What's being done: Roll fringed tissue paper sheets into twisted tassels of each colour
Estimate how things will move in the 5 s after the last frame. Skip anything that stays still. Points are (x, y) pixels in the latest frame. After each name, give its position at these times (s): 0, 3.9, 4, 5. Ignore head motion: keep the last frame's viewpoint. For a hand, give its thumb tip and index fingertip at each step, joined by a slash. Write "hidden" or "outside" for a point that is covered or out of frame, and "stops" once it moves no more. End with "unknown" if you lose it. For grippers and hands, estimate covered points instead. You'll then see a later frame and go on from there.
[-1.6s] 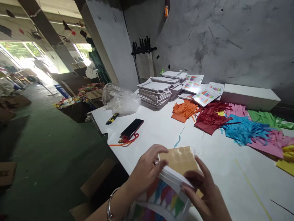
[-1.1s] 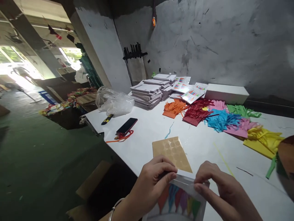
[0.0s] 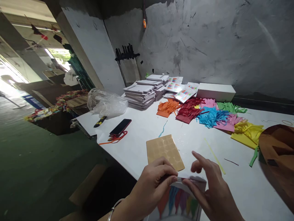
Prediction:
printed tassel garland packet: (177, 201) (172, 90) stops
green fringed tissue sheet: hidden (267, 152) (267, 152) (263, 156)
left hand: (176, 175)/(180, 179) (262, 156)/(259, 153) (263, 156)/(260, 153) (255, 156)/(259, 157)
right hand: (189, 177)/(191, 166) (278, 158)/(278, 155) (275, 159)/(275, 157) unknown

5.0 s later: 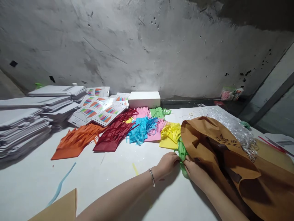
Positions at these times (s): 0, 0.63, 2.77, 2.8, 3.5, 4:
tan sticker sheet: (61, 209) (61, 209) outside outside outside outside
green fringed tissue sheet: (182, 160) (184, 161) hidden hidden outside outside
left hand: (178, 162)/(181, 162) (181, 159)/(180, 160) outside outside outside outside

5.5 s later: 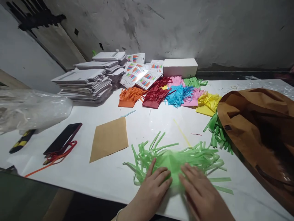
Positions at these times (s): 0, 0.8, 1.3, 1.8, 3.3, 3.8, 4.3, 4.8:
green fringed tissue sheet: (174, 165) (169, 161) (168, 161) (168, 163) (171, 163) (168, 164) (168, 164) (174, 163)
left hand: (168, 183)/(174, 182) (159, 158)/(158, 164) (165, 172)/(166, 174) (158, 166)/(158, 172) (159, 164)/(161, 167) (162, 167)/(163, 171) (165, 166)/(163, 170) (163, 166)/(164, 170)
right hand: (196, 191)/(184, 180) (178, 158)/(177, 158) (175, 173)/(170, 172) (178, 164)/(179, 171) (183, 161)/(181, 165) (171, 165)/(171, 171) (175, 168)/(173, 174) (186, 165)/(183, 169)

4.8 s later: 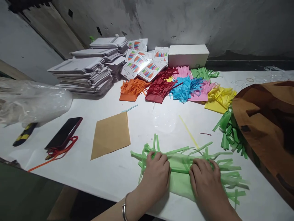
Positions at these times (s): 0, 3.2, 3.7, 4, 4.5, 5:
green fringed tissue sheet: (180, 165) hidden outside outside (224, 215) (215, 207)
left hand: (167, 167)/(168, 171) outside outside outside/(239, 205) (213, 215)/(215, 209) (209, 209)/(210, 203)

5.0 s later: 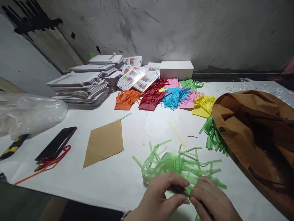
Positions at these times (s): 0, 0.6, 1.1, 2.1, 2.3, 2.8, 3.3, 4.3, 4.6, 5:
green fringed tissue sheet: (189, 192) (172, 192) (144, 168) (133, 155) (120, 151) (111, 146) stops
green fringed tissue sheet: (171, 166) (171, 166) (184, 177) (187, 166) (196, 164) (184, 175) (175, 188) (178, 173) (175, 172) (175, 172)
left hand: (187, 197)/(188, 192) (176, 201)/(173, 208) (111, 163)/(114, 163) (145, 164)/(150, 152) (123, 152)/(132, 146) (176, 181)/(177, 182) (156, 171)/(155, 157) (165, 166)/(163, 170) (164, 168)/(165, 166) (166, 178)/(171, 180)
right hand: (196, 195)/(193, 206) (181, 201)/(178, 204) (188, 200)/(181, 187) (202, 189)/(195, 185) (211, 187)/(207, 181) (198, 199)/(189, 199) (193, 201)/(184, 195) (189, 170)/(187, 164) (184, 182)/(177, 179) (181, 182)/(175, 179)

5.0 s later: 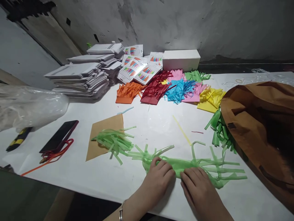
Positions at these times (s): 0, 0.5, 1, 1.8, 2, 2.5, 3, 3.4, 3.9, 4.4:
green fringed tissue sheet: (179, 168) (180, 173) (183, 173) (180, 186) (180, 184) (178, 183) (175, 184) (182, 186) (185, 185) (184, 191)
left hand: (170, 173)/(175, 176) (169, 174)/(171, 178) (170, 162)/(168, 168) (171, 185)/(173, 188) (168, 181)/(170, 188) (169, 179)/(172, 184) (172, 181)/(173, 186) (170, 179)/(172, 185) (173, 182)/(174, 186) (179, 188)/(185, 191)
right hand: (186, 179)/(179, 175) (193, 180)/(188, 182) (193, 172)/(191, 172) (195, 192)/(187, 189) (194, 185)/(191, 188) (190, 186)/(183, 183) (183, 187)/(178, 190) (199, 189)/(195, 191) (197, 183)/(195, 185) (197, 196)/(186, 190)

